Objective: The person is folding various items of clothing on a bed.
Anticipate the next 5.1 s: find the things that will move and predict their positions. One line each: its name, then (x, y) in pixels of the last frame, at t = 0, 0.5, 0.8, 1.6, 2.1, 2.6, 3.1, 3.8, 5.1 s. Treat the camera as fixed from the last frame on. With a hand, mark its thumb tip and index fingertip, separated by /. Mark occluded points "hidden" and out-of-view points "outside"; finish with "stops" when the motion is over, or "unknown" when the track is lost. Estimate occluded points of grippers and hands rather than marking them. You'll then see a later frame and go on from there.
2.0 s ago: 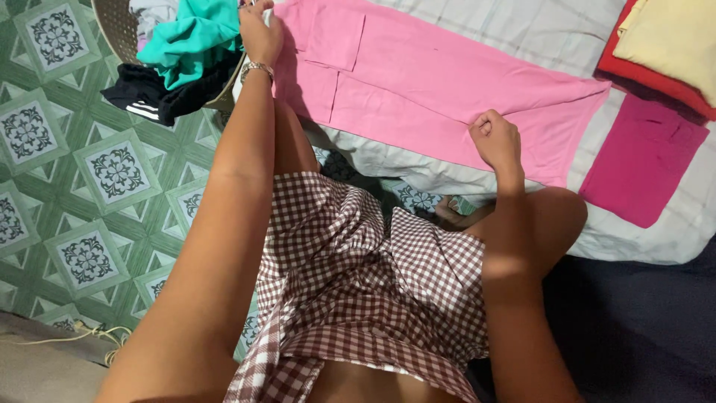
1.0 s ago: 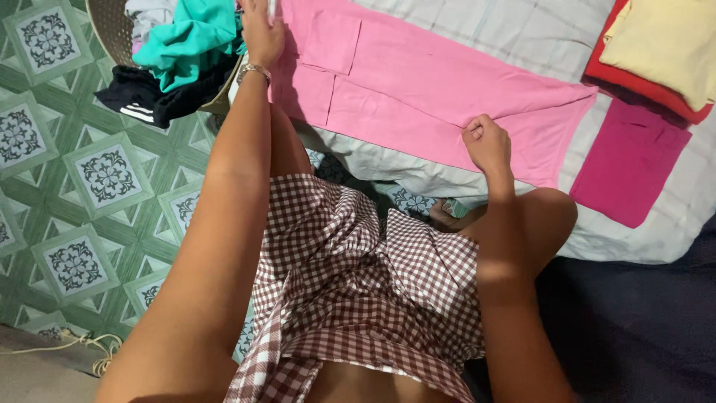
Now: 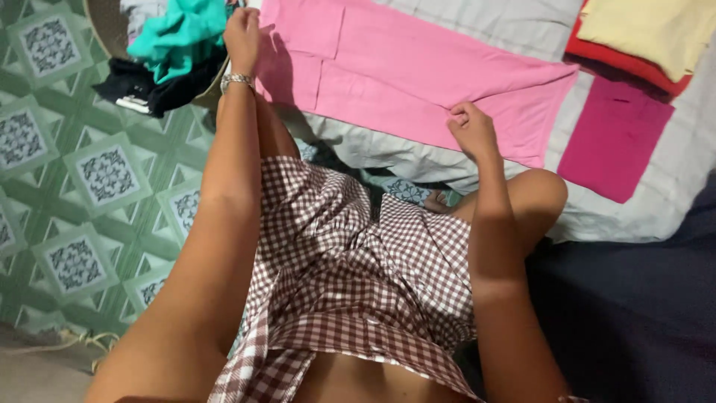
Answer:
left hand: (258, 12)/(257, 8) (278, 41)/(278, 38) (320, 63)/(319, 39) (333, 65)/(326, 35) (346, 70)/(350, 38) (352, 72)/(350, 36) (350, 73)/(346, 52) (369, 106)/(367, 100) (296, 46)/(257, 16)
right hand: (446, 122)/(452, 114) (447, 120)/(454, 110) (446, 119)/(453, 107) (443, 120)/(449, 110) (433, 99)/(451, 66) (481, 86)/(500, 64) (430, 107)/(447, 73) (402, 123)/(405, 101) (425, 113)/(425, 106)

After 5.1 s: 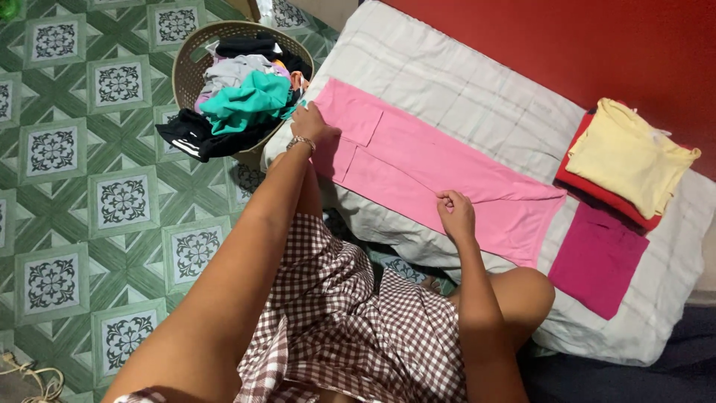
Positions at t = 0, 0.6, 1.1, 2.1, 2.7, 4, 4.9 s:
light pink garment: (431, 170) (430, 169) (433, 169) (433, 170) (432, 169) (439, 173) (473, 187)
left hand: (339, 132)/(315, 106) (328, 130)/(298, 109) (333, 132)/(318, 131) (336, 123)/(322, 133) (310, 110)/(302, 114) (347, 137)/(336, 128) (422, 164)/(425, 138)

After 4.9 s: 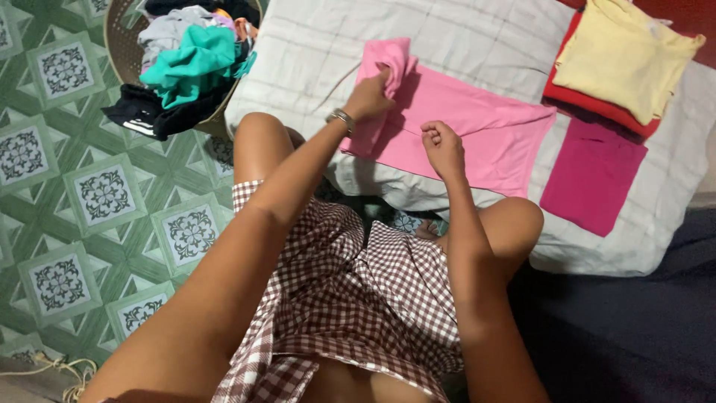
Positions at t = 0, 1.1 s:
left hand: (395, 103)/(396, 73) (368, 114)/(357, 105)
right hand: (424, 135)/(424, 129) (452, 128)/(445, 126)

